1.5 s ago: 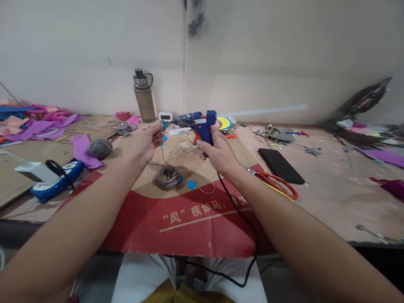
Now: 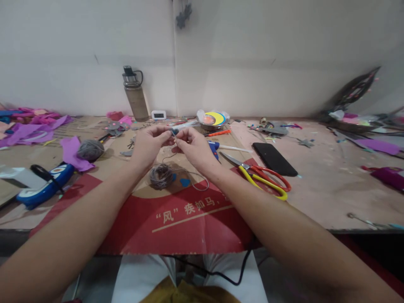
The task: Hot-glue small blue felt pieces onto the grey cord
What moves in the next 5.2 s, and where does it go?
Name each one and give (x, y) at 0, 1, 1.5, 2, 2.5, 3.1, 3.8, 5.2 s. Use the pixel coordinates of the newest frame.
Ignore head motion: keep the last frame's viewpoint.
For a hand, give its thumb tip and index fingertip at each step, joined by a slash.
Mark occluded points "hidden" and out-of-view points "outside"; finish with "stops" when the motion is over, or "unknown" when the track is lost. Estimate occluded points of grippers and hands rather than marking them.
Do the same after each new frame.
small blue and grey felt piece on cord: (175, 132) (176, 135) (178, 135) (176, 138) (177, 141) (178, 144) (181, 145) (178, 149)
left hand: (174, 132)/(172, 131) (176, 134)/(174, 135) (178, 136)/(176, 136) (176, 138)/(172, 140) (179, 139)/(176, 141) (172, 141)/(177, 141) (170, 135)/(172, 133) (177, 152)/(179, 151)
right hand: (176, 140)/(180, 137) (180, 134)/(182, 138) (182, 135)/(181, 138) (179, 138)/(180, 141) (180, 141)/(181, 144) (180, 143)/(183, 147) (185, 144)/(187, 148) (180, 147)/(182, 151)

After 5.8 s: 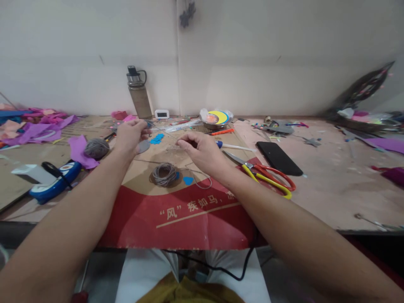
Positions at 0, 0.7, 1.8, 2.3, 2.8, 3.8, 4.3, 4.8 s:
scissors with red and yellow handles: (261, 174) (261, 174) (261, 174) (255, 171) (203, 150) (181, 171) (182, 171) (193, 155)
small blue and grey felt piece on cord: (148, 125) (115, 113) (138, 115) (140, 113) (136, 110) (140, 110) stops
left hand: (148, 124)/(146, 124) (118, 112)/(113, 114) (138, 113)/(137, 115) (137, 112)/(138, 112) (135, 108)/(134, 109) (138, 108)/(136, 109) stops
right hand: (179, 142)/(178, 148) (185, 173)/(191, 184) (264, 151)/(257, 152) (266, 177)/(260, 164) (209, 162)/(201, 145) (183, 174)/(180, 180) (184, 178)/(175, 179) (184, 160)/(181, 163)

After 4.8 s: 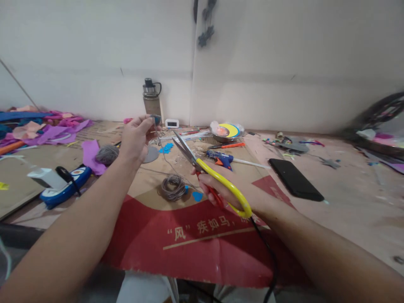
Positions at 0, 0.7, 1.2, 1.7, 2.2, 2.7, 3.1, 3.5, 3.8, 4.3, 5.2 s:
blue hot glue gun: (223, 158) (223, 158) (223, 158) (223, 158) (223, 158) (223, 158) (223, 158) (223, 158) (223, 158) (227, 150) (219, 132)
scissors with red and yellow handles: (210, 173) (206, 167) (233, 153) (292, 172) (279, 195) (272, 184) (276, 186) (258, 174) (261, 175) (267, 175) (267, 175)
small blue and grey felt piece on cord: (156, 120) (170, 127) (149, 117) (156, 120) (163, 122) (165, 124) (169, 126) (172, 130) (175, 132) stops
left hand: (155, 119)/(155, 120) (169, 125)/(167, 125) (146, 114)/(147, 114) (155, 121)/(150, 122) (164, 124)/(158, 124) (165, 123)/(159, 125) (167, 128)/(163, 128) (170, 131)/(168, 132) (175, 133)/(173, 135) (178, 132)/(174, 134) (174, 133)/(171, 136)
right hand: (198, 175)/(194, 177) (194, 154)/(188, 169) (211, 144)/(206, 151) (261, 163)/(253, 162) (277, 194)/(278, 190) (279, 187)/(280, 188) (275, 185)/(278, 185) (258, 174)/(263, 173) (233, 158)/(241, 163) (225, 158)/(224, 158) (212, 143)/(209, 146)

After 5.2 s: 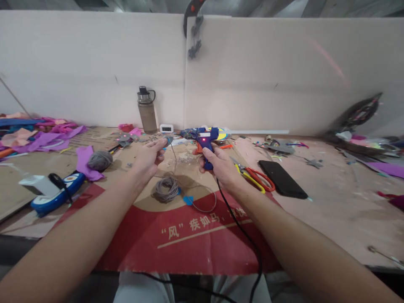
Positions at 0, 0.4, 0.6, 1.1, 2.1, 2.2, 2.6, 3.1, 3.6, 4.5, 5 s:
blue hot glue gun: (203, 138) (203, 141) (202, 141) (202, 142) (202, 141) (202, 141) (202, 142) (202, 142) (209, 140) (213, 149) (215, 154)
small blue and grey felt piece on cord: (169, 140) (171, 141) (170, 141) (172, 141) (170, 140) (171, 140) (171, 140) (172, 141) (167, 139) (184, 150) (189, 155)
left hand: (168, 139)/(165, 142) (169, 140)/(166, 142) (170, 140)/(167, 143) (173, 139)/(168, 143) (171, 139)/(167, 142) (171, 139)/(167, 142) (171, 139)/(167, 142) (173, 141)/(169, 144) (165, 139)/(164, 141) (185, 149)/(182, 147) (190, 153)/(189, 152)
right hand: (203, 148)/(200, 150) (200, 151)/(198, 154) (200, 151)/(198, 155) (200, 152)/(198, 155) (200, 153)/(201, 153) (200, 153)/(201, 153) (200, 154)/(200, 153) (199, 154)/(200, 154) (207, 150)/(206, 151) (184, 157)/(191, 150) (193, 151)/(194, 153)

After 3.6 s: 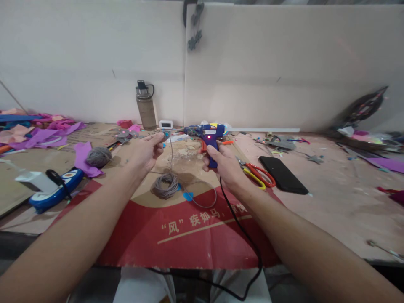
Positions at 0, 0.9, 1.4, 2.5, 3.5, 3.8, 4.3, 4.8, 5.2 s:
blue hot glue gun: (210, 136) (214, 145) (216, 150) stops
small blue and grey felt piece on cord: (166, 135) (184, 146) (189, 150) (184, 147) (190, 150) (192, 151) (189, 155) (188, 155) (186, 153)
left hand: (164, 135)/(163, 136) (184, 144)/(181, 143) (190, 149)/(189, 147) (183, 147)/(182, 147) (190, 150)/(188, 152) (193, 152)/(191, 152) (190, 155)/(191, 156) (190, 156)/(188, 157) (186, 153)/(185, 153)
right hand: (208, 145)/(207, 146) (184, 152)/(191, 146) (193, 146)/(194, 148) (189, 151)/(190, 153) (192, 148)/(192, 148) (196, 149)/(197, 151) (192, 155)/(195, 155) (190, 155)/(193, 153) (190, 152)/(191, 153)

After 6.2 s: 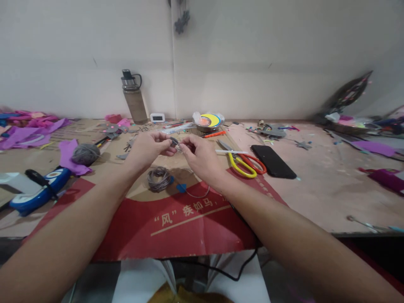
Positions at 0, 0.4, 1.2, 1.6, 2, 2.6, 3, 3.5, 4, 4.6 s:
blue hot glue gun: hidden hidden (211, 150) (211, 150) (199, 152) (201, 124) (194, 129) stops
small blue and grey felt piece on cord: (174, 141) (177, 142) (173, 139) (146, 118) (143, 117) (155, 125) (160, 128) stops
left hand: (176, 142)/(173, 143) (178, 140)/(176, 142) (174, 140)/(172, 141) (144, 121)/(146, 120) (143, 119)/(142, 119) (155, 127)/(153, 129) (161, 132)/(158, 134) (162, 132)/(159, 133) (162, 132)/(160, 134) (159, 132)/(156, 133)
right hand: (182, 144)/(180, 149) (180, 142)/(185, 149) (178, 146)/(181, 143) (156, 190)/(158, 190) (199, 160)/(205, 160) (197, 144)/(196, 130) (195, 148)/(191, 136) (194, 147)/(190, 127) (193, 148)/(188, 130) (194, 148)/(189, 131)

